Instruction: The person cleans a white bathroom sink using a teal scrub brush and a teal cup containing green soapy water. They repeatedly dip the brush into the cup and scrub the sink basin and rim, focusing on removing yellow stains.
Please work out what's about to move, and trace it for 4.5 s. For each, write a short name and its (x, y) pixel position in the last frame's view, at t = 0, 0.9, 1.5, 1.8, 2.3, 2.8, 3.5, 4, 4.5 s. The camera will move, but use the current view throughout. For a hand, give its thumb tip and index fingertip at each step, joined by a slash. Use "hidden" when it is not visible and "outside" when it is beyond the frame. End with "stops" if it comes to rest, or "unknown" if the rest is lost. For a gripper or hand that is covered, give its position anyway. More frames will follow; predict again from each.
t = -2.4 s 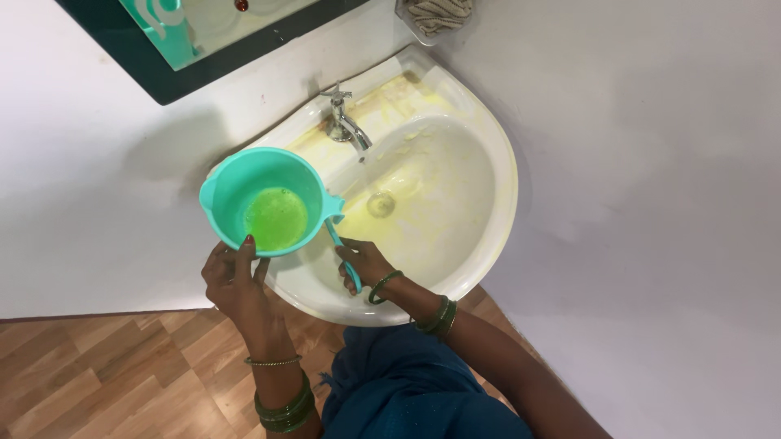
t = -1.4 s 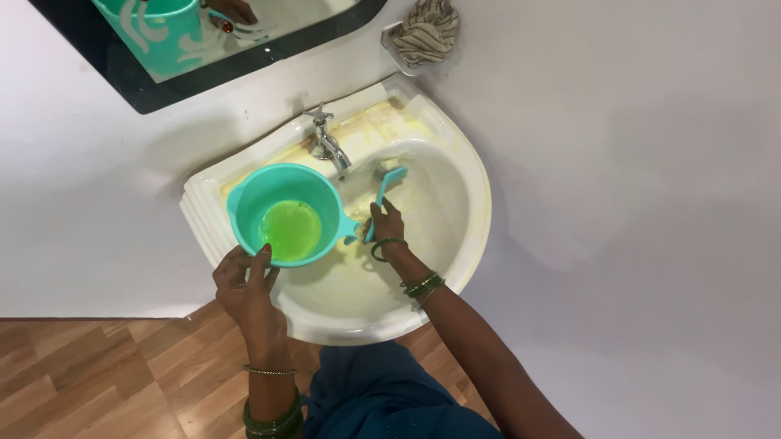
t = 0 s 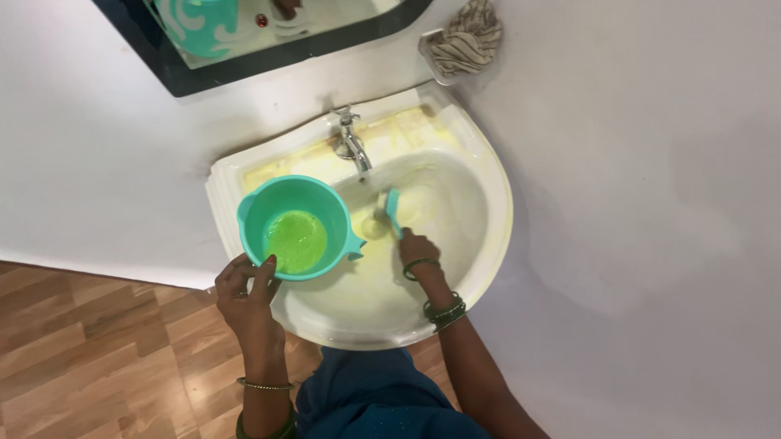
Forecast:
teal plastic cup: (295, 228) (267, 184) (276, 168) (267, 167) (270, 169) (257, 170) (254, 169) (248, 164) (250, 171)
teal scrub brush: (395, 221) (343, 256) (325, 283) (337, 254) (382, 242) (381, 272) (309, 259) (310, 269) (306, 288)
left hand: (270, 260)/(265, 278) (235, 211)/(225, 215) (242, 190)/(231, 198) (235, 188)/(225, 201) (240, 191)/(228, 195) (225, 192)/(212, 200) (223, 191)/(213, 201) (216, 188)/(206, 199) (219, 193)/(210, 202)
right hand: (402, 240)/(405, 234) (351, 269)/(356, 266) (345, 310)/(348, 290) (335, 276)/(341, 258) (387, 265)/(390, 252) (396, 291)/(394, 285) (316, 283)/(322, 261) (325, 304)/(324, 276) (331, 324)/(325, 297)

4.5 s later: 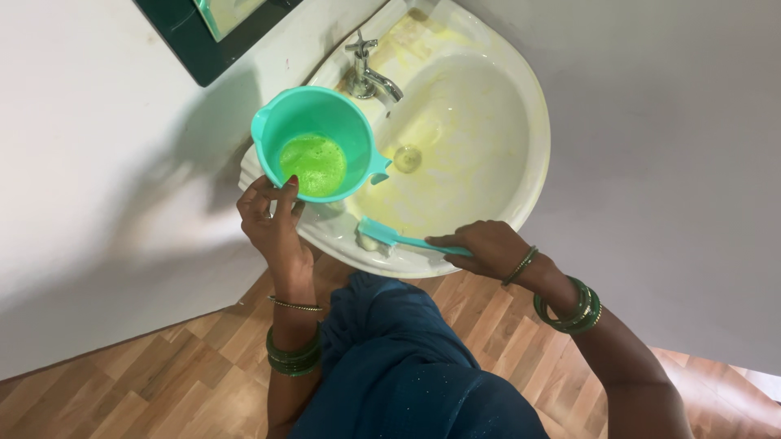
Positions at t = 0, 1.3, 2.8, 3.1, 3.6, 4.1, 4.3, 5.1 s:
teal plastic cup: (315, 144) (344, 181) (313, 126) (308, 130) (364, 147) (393, 150) (393, 158) (389, 170)
teal scrub brush: (405, 240) (408, 150) (378, 200) (371, 217) (411, 142) (417, 166) (435, 131) (486, 179)
left hand: (293, 181)/(285, 196) (328, 218)/(322, 228) (281, 155)/(274, 168) (277, 157)/(272, 170) (335, 169)/(329, 182) (369, 177)/(360, 189) (370, 184)/(360, 192) (368, 196)/(361, 206)
right hand: (448, 258)/(427, 239) (421, 165)/(422, 166) (380, 214)/(380, 208) (385, 235)/(381, 216) (413, 165)/(418, 146) (426, 179)/(420, 161) (457, 153)/(444, 136) (509, 167)/(513, 170)

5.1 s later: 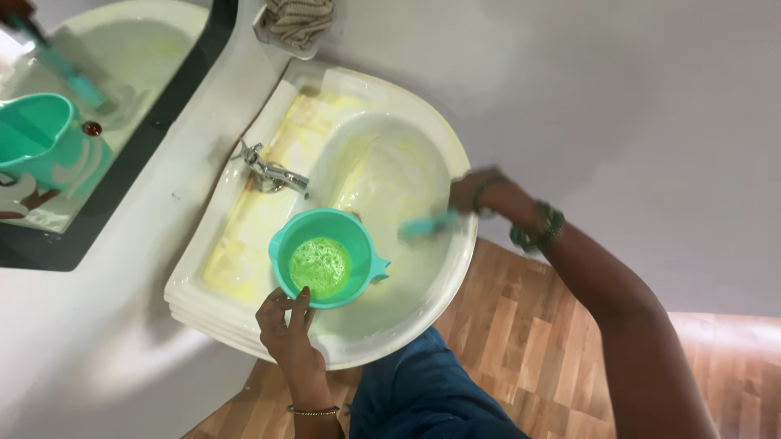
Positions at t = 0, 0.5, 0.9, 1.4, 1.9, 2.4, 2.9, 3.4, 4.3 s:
teal plastic cup: (323, 257) (337, 257) (337, 247) (328, 251) (337, 278) (387, 271) (399, 278) (369, 268) (330, 243)
teal scrub brush: (437, 222) (423, 156) (442, 221) (351, 145) (420, 208) (384, 158) (401, 172) (350, 161) (404, 248)
left hand: (307, 293)/(302, 305) (317, 289)/(306, 294) (319, 280)/(313, 294) (317, 286)/(316, 297) (350, 320)/(345, 333) (401, 309)/(390, 325) (409, 320)/(409, 334) (380, 310)/(384, 324) (327, 281)/(305, 286)
right hand: (456, 206)/(463, 205) (451, 155)/(451, 156) (476, 204)/(465, 203) (369, 127)/(373, 129) (430, 179)/(428, 173) (410, 149)/(404, 147) (416, 161)/(414, 150) (365, 143)/(370, 142) (424, 225)/(419, 226)

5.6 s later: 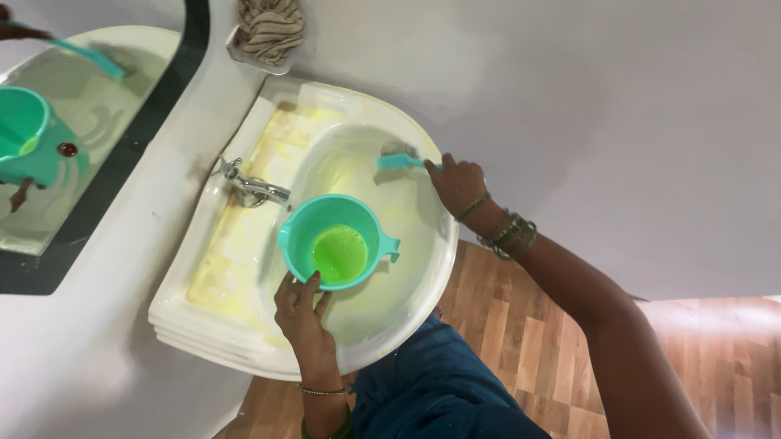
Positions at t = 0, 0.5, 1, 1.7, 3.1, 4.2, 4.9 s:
teal plastic cup: (332, 243) (340, 247) (355, 229) (355, 228) (395, 243) (405, 223) (411, 230)
teal scrub brush: (410, 162) (387, 146) (402, 137) (421, 131) (461, 215) (391, 123) (437, 146)
left hand: (317, 280)/(304, 277) (321, 280)/(309, 280) (344, 265)/(334, 268) (348, 263)/(346, 269) (388, 279)/(384, 286) (410, 257)/(374, 262) (422, 263)/(387, 273)
right hand: (443, 180)/(429, 161) (417, 165)/(406, 152) (428, 150)/(418, 143) (448, 143)/(439, 137) (491, 238)/(480, 221) (418, 131)/(408, 124) (469, 160)/(457, 145)

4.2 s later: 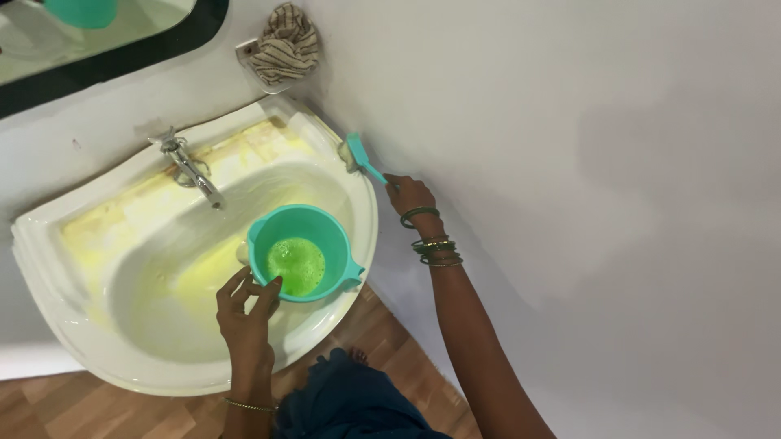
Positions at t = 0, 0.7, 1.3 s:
teal plastic cup: (300, 252) (302, 262) (203, 302)
teal scrub brush: (369, 167) (390, 206) (334, 309)
left hand: (279, 284)/(251, 271) (287, 295)/(258, 288) (185, 354)/(150, 345)
right hand: (388, 186)/(385, 176) (413, 234)/(412, 216) (361, 352)/(361, 325)

